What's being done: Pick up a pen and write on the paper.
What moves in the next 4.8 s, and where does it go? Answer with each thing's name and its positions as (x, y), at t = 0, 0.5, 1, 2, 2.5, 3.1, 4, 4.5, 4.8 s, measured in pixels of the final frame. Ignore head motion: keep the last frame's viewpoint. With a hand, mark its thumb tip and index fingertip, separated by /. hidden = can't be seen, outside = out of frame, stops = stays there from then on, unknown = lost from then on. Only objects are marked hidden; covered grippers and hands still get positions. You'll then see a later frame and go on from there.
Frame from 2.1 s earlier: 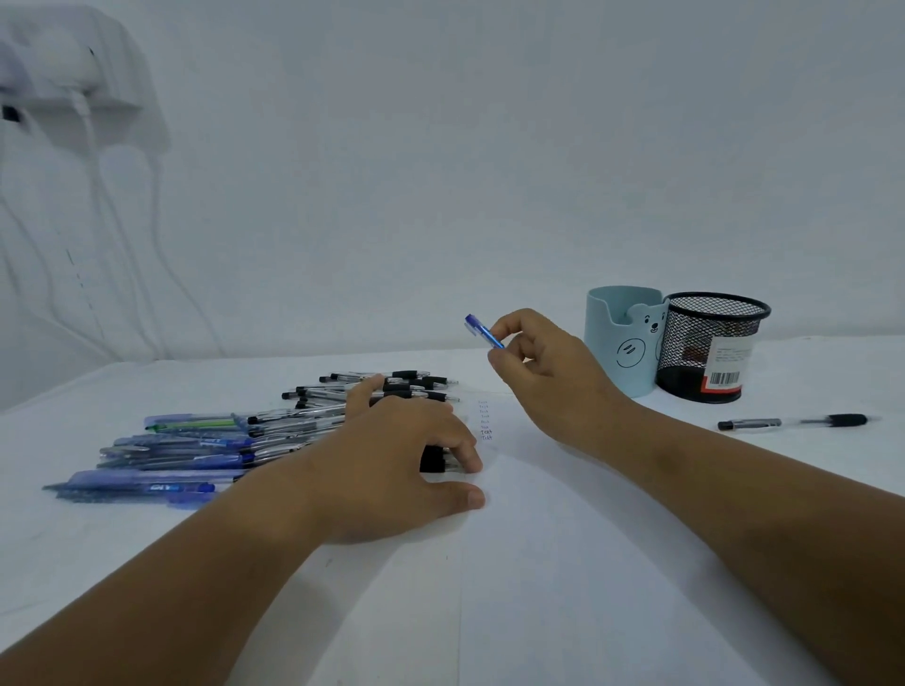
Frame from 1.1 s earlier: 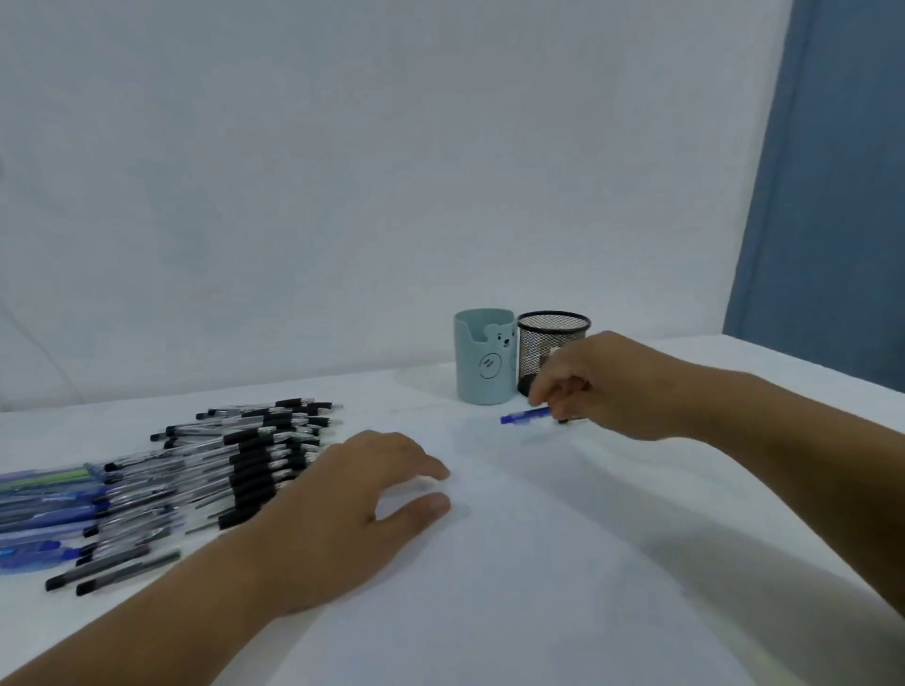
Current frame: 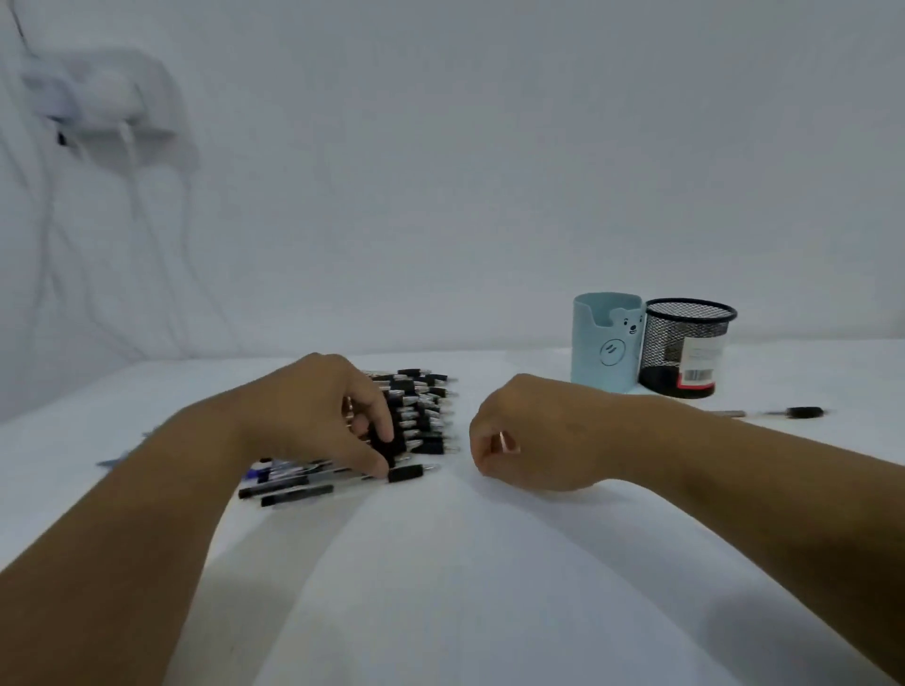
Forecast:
clear pen with black grip: (348, 485) (354, 453) (449, 368) (528, 341) (522, 368) (517, 371) (519, 369) (518, 367) (540, 341)
left hand: (393, 473)/(391, 447) (400, 435)/(392, 441) (411, 365)/(425, 365) (478, 467)/(488, 440) (480, 480)/(489, 446) (482, 479)/(491, 445) (483, 481)/(498, 440) (483, 481)/(490, 448) (490, 485)/(472, 457)
right hand: (485, 452)/(487, 470) (478, 431)/(477, 439) (495, 370)/(497, 373) (478, 360)/(492, 381) (489, 409)/(510, 415) (482, 407)/(505, 414) (491, 409)/(516, 409) (493, 408)/(521, 405) (500, 334)/(522, 370)

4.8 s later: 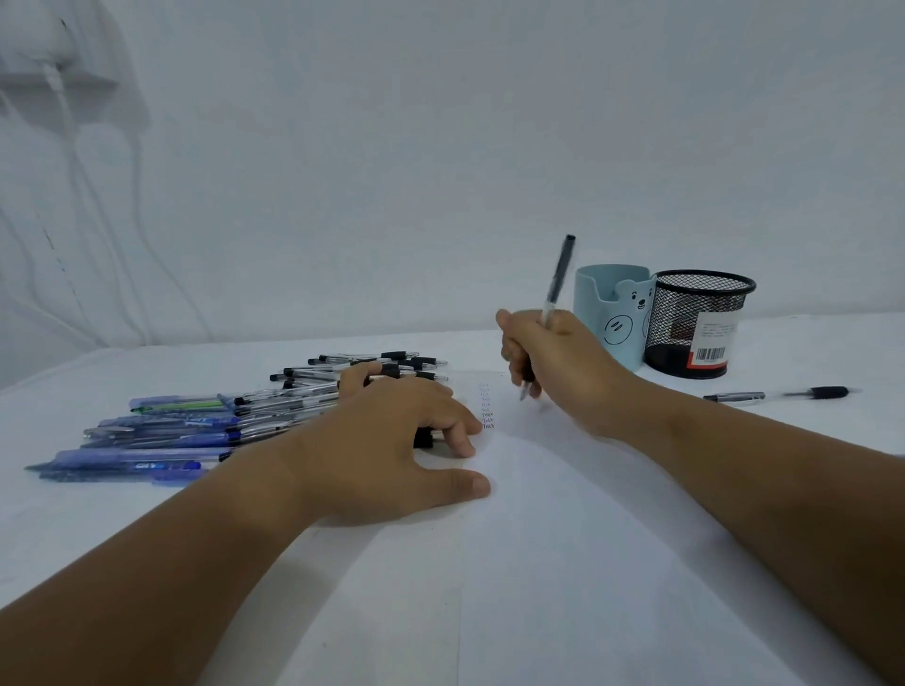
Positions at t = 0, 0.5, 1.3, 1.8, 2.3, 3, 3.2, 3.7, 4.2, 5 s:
clear pen with black grip: (547, 315) (536, 348) (804, 394) (803, 401) (794, 402) (781, 402) stops
blue ballpoint pen: hidden hidden hidden hidden hidden hidden hidden (168, 407) (269, 272) (394, 350)
left hand: (490, 487)/(467, 451) (482, 490)/(455, 449) (542, 485)/(528, 442) (541, 481)/(532, 426) (516, 440)/(515, 415) (160, 441)/(188, 423) (177, 439)/(190, 422) (182, 411)/(185, 404) (257, 252)/(294, 251) (336, 297)/(369, 327)
right hand: (497, 310)/(523, 350) (514, 353)/(527, 360) (738, 385)/(713, 380) (779, 409)/(765, 395) (664, 384)/(657, 386) (395, 467)/(410, 471) (398, 466)/(407, 471) (398, 466)/(408, 473) (444, 361)/(463, 381) (451, 396)/(462, 394)

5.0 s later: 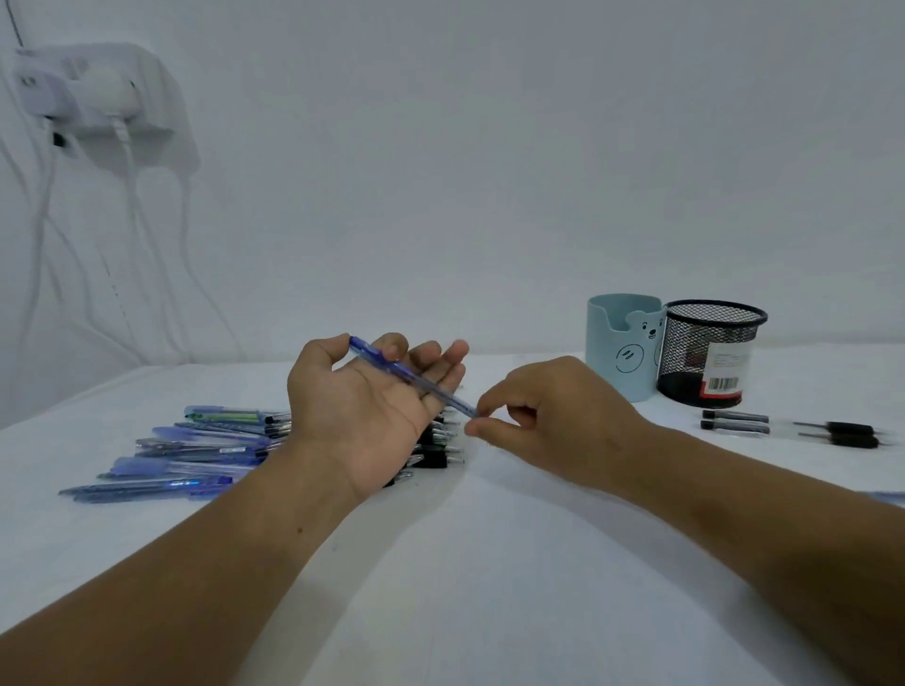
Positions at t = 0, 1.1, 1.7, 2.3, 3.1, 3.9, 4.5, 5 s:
blue ballpoint pen: (413, 378) (549, 373) (541, 384) (539, 386) (540, 385) (540, 383) (558, 356) (546, 339)
left hand: (361, 329)/(390, 357) (499, 510)/(498, 464) (492, 507)/(489, 468) (492, 507)/(488, 470) (493, 508)/(490, 472) (492, 507)/(487, 472) (507, 510)/(480, 474) (522, 475)/(478, 468)
right hand: (465, 423)/(475, 420) (485, 408)/(515, 419) (491, 432)/(503, 443) (490, 430)/(504, 444) (496, 431)/(515, 439) (498, 427)/(520, 435) (536, 324)/(532, 357) (524, 339)/(538, 364)

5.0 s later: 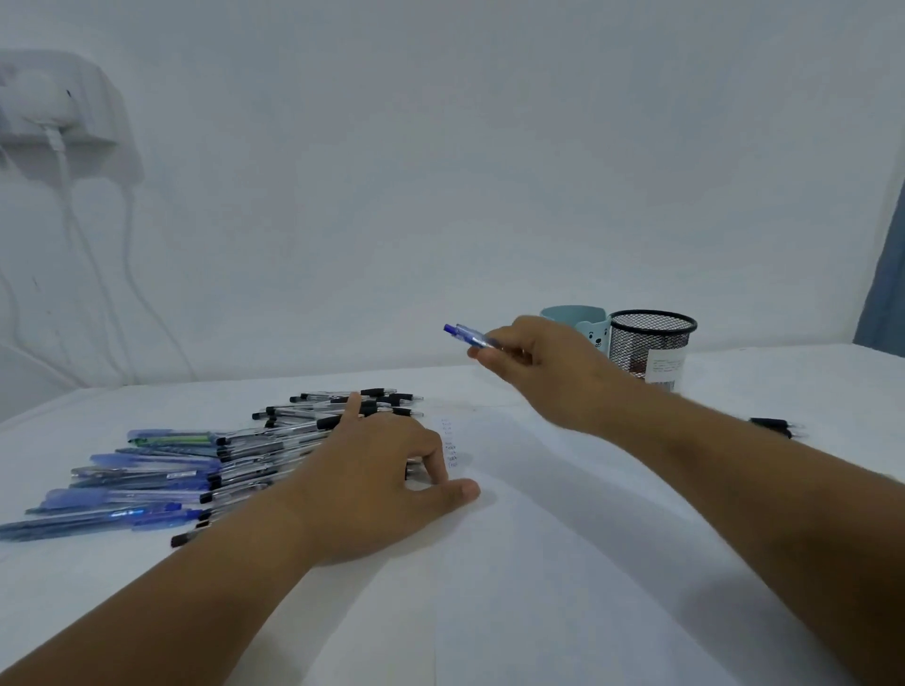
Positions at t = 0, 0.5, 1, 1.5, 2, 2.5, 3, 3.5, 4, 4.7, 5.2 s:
blue ballpoint pen: (502, 349) (738, 437) (776, 475) stops
clear pen with black grip: hidden hidden hidden (277, 517) (269, 515) (275, 512) (351, 388) (400, 373) (433, 382) (477, 376) (499, 390)
left hand: (478, 482)/(437, 477) (508, 503)/(509, 484) (531, 521)/(521, 506) (364, 497)/(371, 465) (332, 511)/(324, 489) (333, 503)/(327, 500) (322, 351)/(326, 355) (352, 374)/(352, 371) (389, 413)/(390, 407) (429, 424)/(422, 398) (443, 493)/(444, 460)
right hand: (479, 350)/(493, 374) (714, 436)/(699, 436) (743, 452)/(726, 457) (465, 455)/(473, 473) (427, 472)/(442, 479) (433, 471)/(441, 481) (416, 453)/(418, 431) (466, 361)/(456, 389) (499, 354)/(467, 359) (434, 381)/(451, 388) (433, 407)/(461, 431)

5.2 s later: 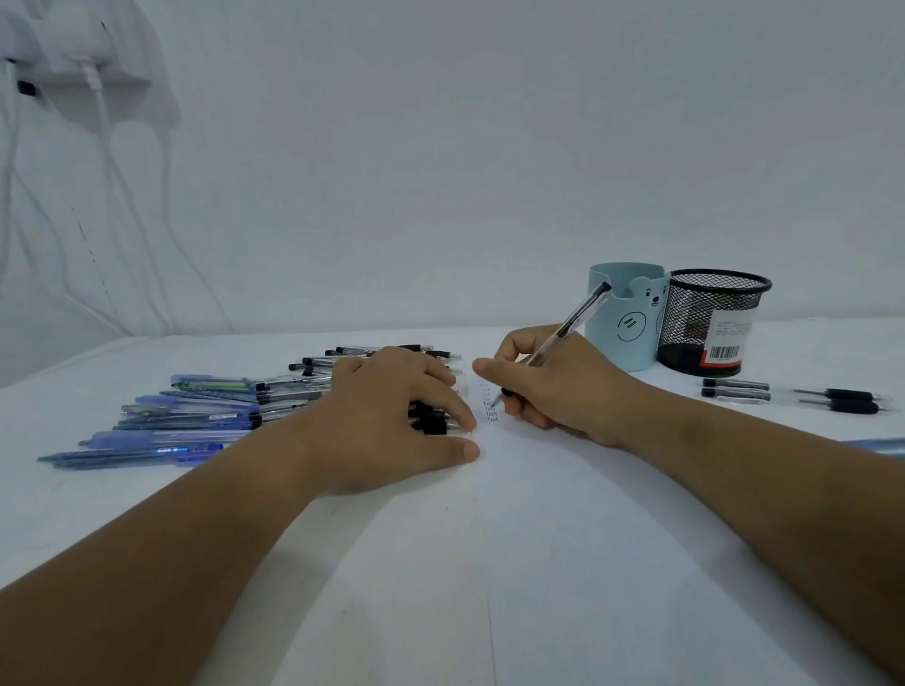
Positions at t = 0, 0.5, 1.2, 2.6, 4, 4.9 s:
clear pen with black grip: (549, 344) (542, 351) (536, 355) (543, 351) (538, 321) (800, 402)
left hand: (486, 448)/(487, 415) (488, 451)/(500, 426) (488, 447)/(493, 425) (489, 449)/(495, 428) (489, 418)/(507, 391) (576, 492)/(561, 430)
right hand: (475, 361)/(503, 387) (489, 388)/(518, 399) (481, 393)/(515, 402) (497, 394)/(527, 395) (518, 311)/(522, 333) (780, 407)/(768, 399)

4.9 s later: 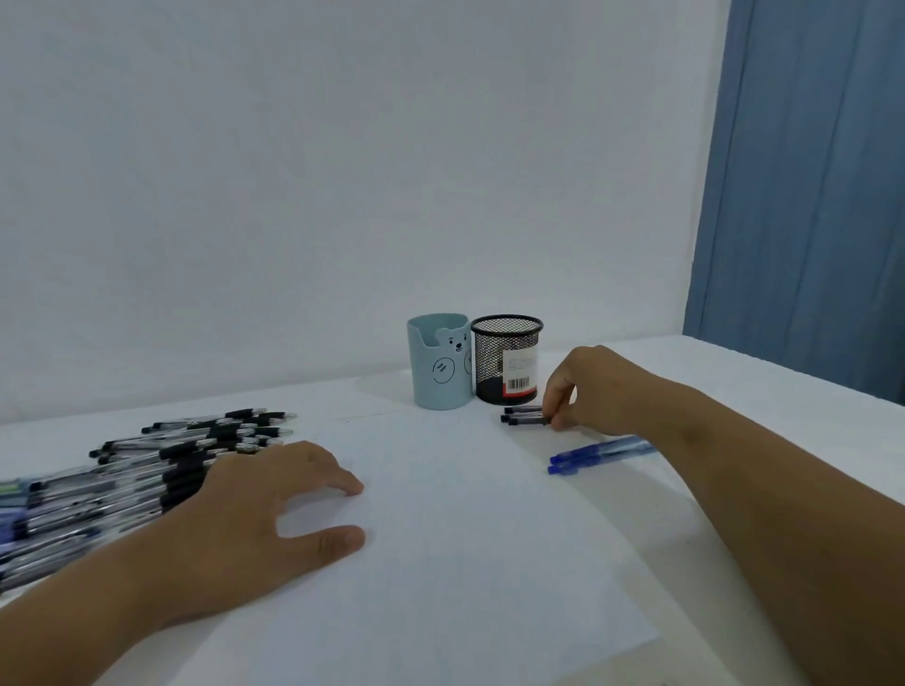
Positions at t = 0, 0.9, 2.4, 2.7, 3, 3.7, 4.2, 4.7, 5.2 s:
blue ballpoint pen: hidden hidden outside (41, 372) (147, 398) (370, 395) (359, 416) stops
left hand: (353, 537)/(363, 478) (260, 444)/(270, 435) outside outside (70, 357)/(60, 377) (296, 509)/(299, 494) (295, 511)/(294, 502) stops
right hand: (555, 424)/(545, 419) (376, 429)/(363, 441) (202, 528)/(200, 546) (244, 386)/(237, 403) (257, 396)/(263, 404) (311, 413)/(324, 433) (316, 470)/(328, 470) stops

